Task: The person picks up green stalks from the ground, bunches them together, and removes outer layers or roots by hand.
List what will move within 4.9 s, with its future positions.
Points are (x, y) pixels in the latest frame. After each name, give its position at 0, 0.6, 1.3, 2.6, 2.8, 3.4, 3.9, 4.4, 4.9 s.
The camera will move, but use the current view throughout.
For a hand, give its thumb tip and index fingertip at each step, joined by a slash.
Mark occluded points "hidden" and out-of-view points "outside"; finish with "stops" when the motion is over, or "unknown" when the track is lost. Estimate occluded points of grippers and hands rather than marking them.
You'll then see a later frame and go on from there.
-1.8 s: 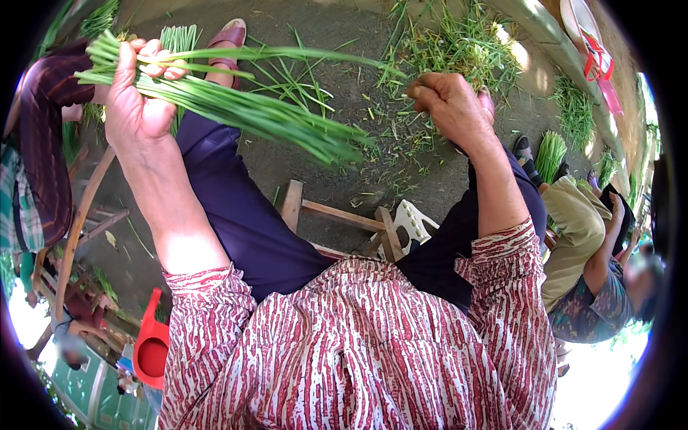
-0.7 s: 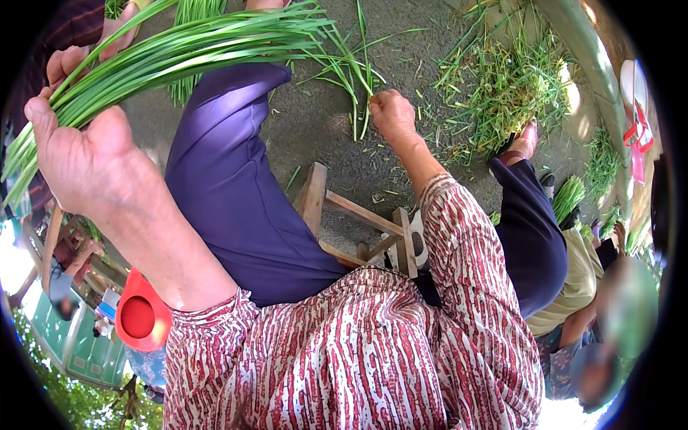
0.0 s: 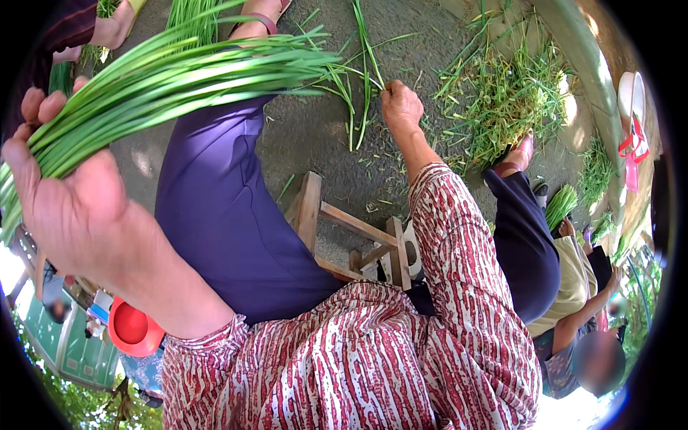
large bunch of green chives: (151, 88) (146, 111) (367, 80) (336, 92) (345, 88) (289, 66) (167, 152) (150, 215) (142, 182)
single green chive stalk: (368, 48) (396, 41) (377, 170) (410, 75) (436, 86) hidden hidden hidden hidden
chive stalk with white stem: (344, 91) (344, 91) (344, 91) (344, 91) (344, 91) (344, 91) (344, 91) (353, 79) (349, 138)
left hand: (23, 142)/(27, 125) (44, 102)/(77, 64) (411, 112)/(413, 97) (401, 77)/(412, 72) (410, 85)/(418, 81) (336, 32)/(354, 21) (54, 93)/(70, 87) (36, 208)/(61, 210) (114, 110)/(142, 115)
right hand: (385, 92)/(388, 91) (416, 89)/(416, 87) (460, 122)/(465, 120) (447, 47)/(458, 15) (475, 38)/(459, 11) outside (366, 160)/(370, 158) (349, 117)/(361, 112) (367, 118)/(368, 123)

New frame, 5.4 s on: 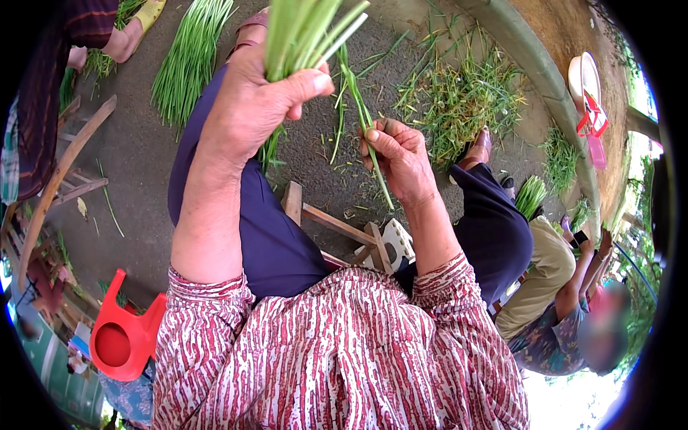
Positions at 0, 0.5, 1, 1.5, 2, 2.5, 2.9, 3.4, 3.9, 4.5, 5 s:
large bunch of green chives: (282, 75) (330, 91) (322, 89) (315, 90) (308, 83) (316, 81) (318, 88) (335, 96) (344, 91) (227, 78) (196, 99)
chive stalk with white stem: (361, 113) (380, 124) (387, 102) (383, 100) (375, 92) (383, 89) (386, 84) (416, 87) (378, 63) hidden hidden
small bunch of a few chive stalks: (341, 102) (341, 102) (341, 102) (341, 102) (341, 102) (341, 102) (341, 102) (341, 102) (341, 102) (341, 102) (348, 79)
left hand: (326, 80)/(328, 76) (363, 110)/(360, 102) (361, 98)/(355, 87) (356, 92)/(351, 83) (349, 85)/(344, 79) (353, 85)/(352, 77) (357, 79)/(353, 73) (373, 82)/(373, 78) (379, 76)/(375, 80) (208, 18)/(220, 21) (163, 51)/(177, 56)
right hand: (370, 130)/(364, 134) (415, 115)/(389, 119) (413, 110)/(402, 100) (419, 118)/(416, 120) (508, 132)/(490, 123) (404, 107)/(398, 101) (405, 118)/(421, 127) (420, 86)/(405, 79) (365, 101)/(371, 110) (350, 176)/(350, 174) (339, 113)/(344, 118)

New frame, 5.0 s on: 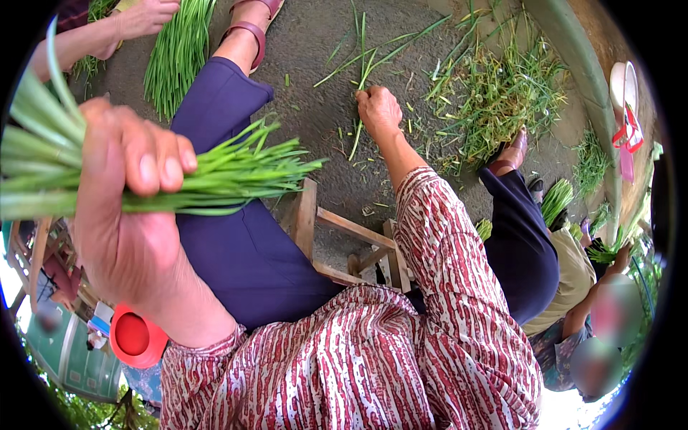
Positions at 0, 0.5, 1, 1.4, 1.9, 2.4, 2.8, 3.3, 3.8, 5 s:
large bunch of green chives: (151, 177) (150, 205) (144, 234) (162, 236) (182, 232) (219, 125) (376, 191) (442, 369) (464, 361) (448, 328)
small bunch of a few chive stalks: (365, 75) (348, 57) (337, 53) (368, 98) (387, 93) (511, 208) (543, 384) outside (498, 420) (499, 342)
left hand: (94, 132)/(114, 127) (64, 216)/(78, 203) (56, 267)/(73, 250) (60, 241)/(72, 230) (75, 245)/(90, 220) (227, 78)/(232, 61) (411, 184)/(415, 173) (470, 358)/(486, 355) (468, 360)/(474, 357) (477, 329)/(479, 319)
right hand: (361, 96)/(367, 101) (341, 91)/(344, 94) (333, 92)/(339, 97) (371, 146)/(375, 151) (357, 158)/(364, 160) (412, 145)/(409, 148) (486, 240)/(481, 250) (493, 344)/(487, 343) (494, 368)/(487, 369) (553, 342)/(532, 314)

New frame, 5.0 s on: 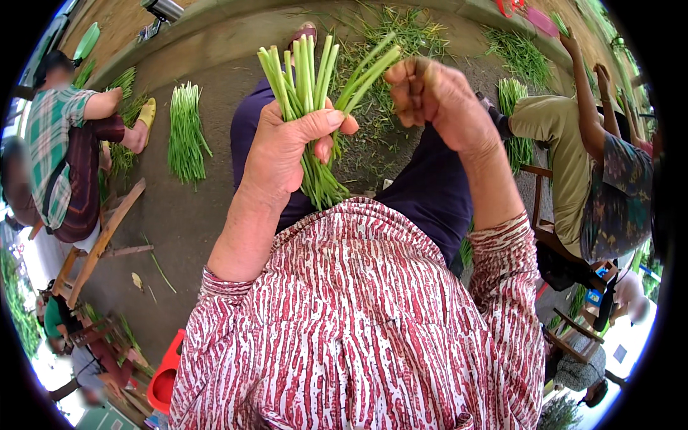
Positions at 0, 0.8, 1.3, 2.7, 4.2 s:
small bunch of a few chive stalks: (349, 99) (338, 101) stops
left hand: (339, 115)/(338, 112) (328, 111)/(329, 108) (324, 110)/(326, 106) (328, 111)/(332, 110) (330, 114)/(327, 112)
right hand: (423, 70)/(396, 87) (356, 99)/(353, 102) (344, 105)/(341, 106) (353, 107)/(351, 110) (357, 85)/(344, 85)

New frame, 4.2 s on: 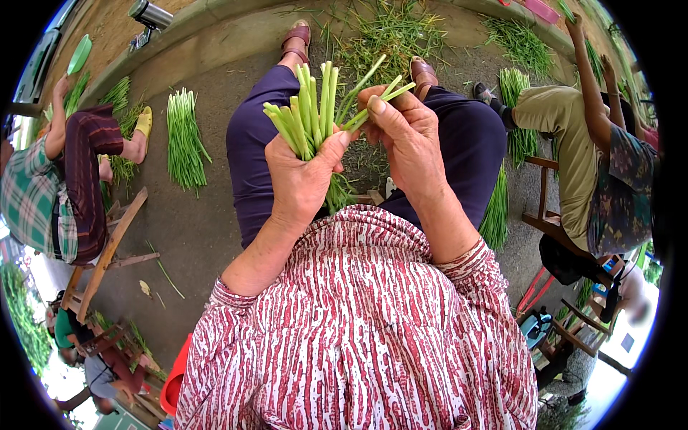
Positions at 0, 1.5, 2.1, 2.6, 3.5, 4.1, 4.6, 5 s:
large bunch of green chives: (314, 142) (294, 133) (298, 136) (300, 140) (281, 134) (278, 134) (281, 132) (286, 134)
small bunch of a few chive stalks: (353, 121) (338, 149) (340, 162) (337, 165) (332, 154) (327, 152) stops
left hand: (345, 135)/(341, 132) (318, 121)/(319, 118) (323, 135)/(324, 127) (324, 135)/(327, 130) (300, 116)/(306, 113) (298, 120)/(302, 113) (298, 119)/(302, 114) (303, 121)/(305, 116)
right hand: (378, 99)/(361, 98) (331, 134)/(329, 140) (331, 147)/(333, 163) (324, 156)/(322, 169) (330, 138)/(317, 155) (325, 140)/(317, 158) (324, 138)/(316, 152) (327, 135)/(317, 149)

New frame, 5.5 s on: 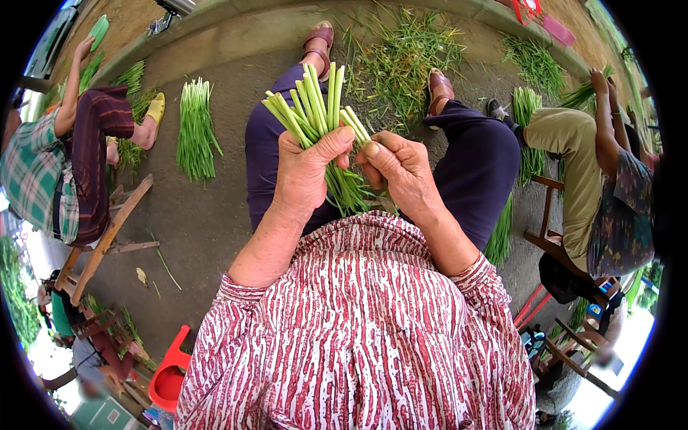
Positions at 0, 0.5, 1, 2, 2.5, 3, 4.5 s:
large bunch of green chives: (326, 140) (334, 144) (350, 149) (342, 152) (315, 160) (318, 158) (242, 172)
small bunch of a few chive stalks: (371, 154) (376, 139) hidden hidden hidden hidden hidden
left hand: (348, 132)/(349, 126) (360, 142)/(359, 134) (377, 155)/(369, 140) (377, 167)/(375, 158) (349, 166)/(342, 159) (349, 155)/(348, 144) (168, 159)/(179, 159)
right hand: (369, 144)/(360, 159) (374, 125)/(364, 133) (368, 133)/(358, 144) (355, 112)/(342, 77) (285, 104)/(284, 97) (281, 107)/(279, 101) (420, 115)/(399, 115)

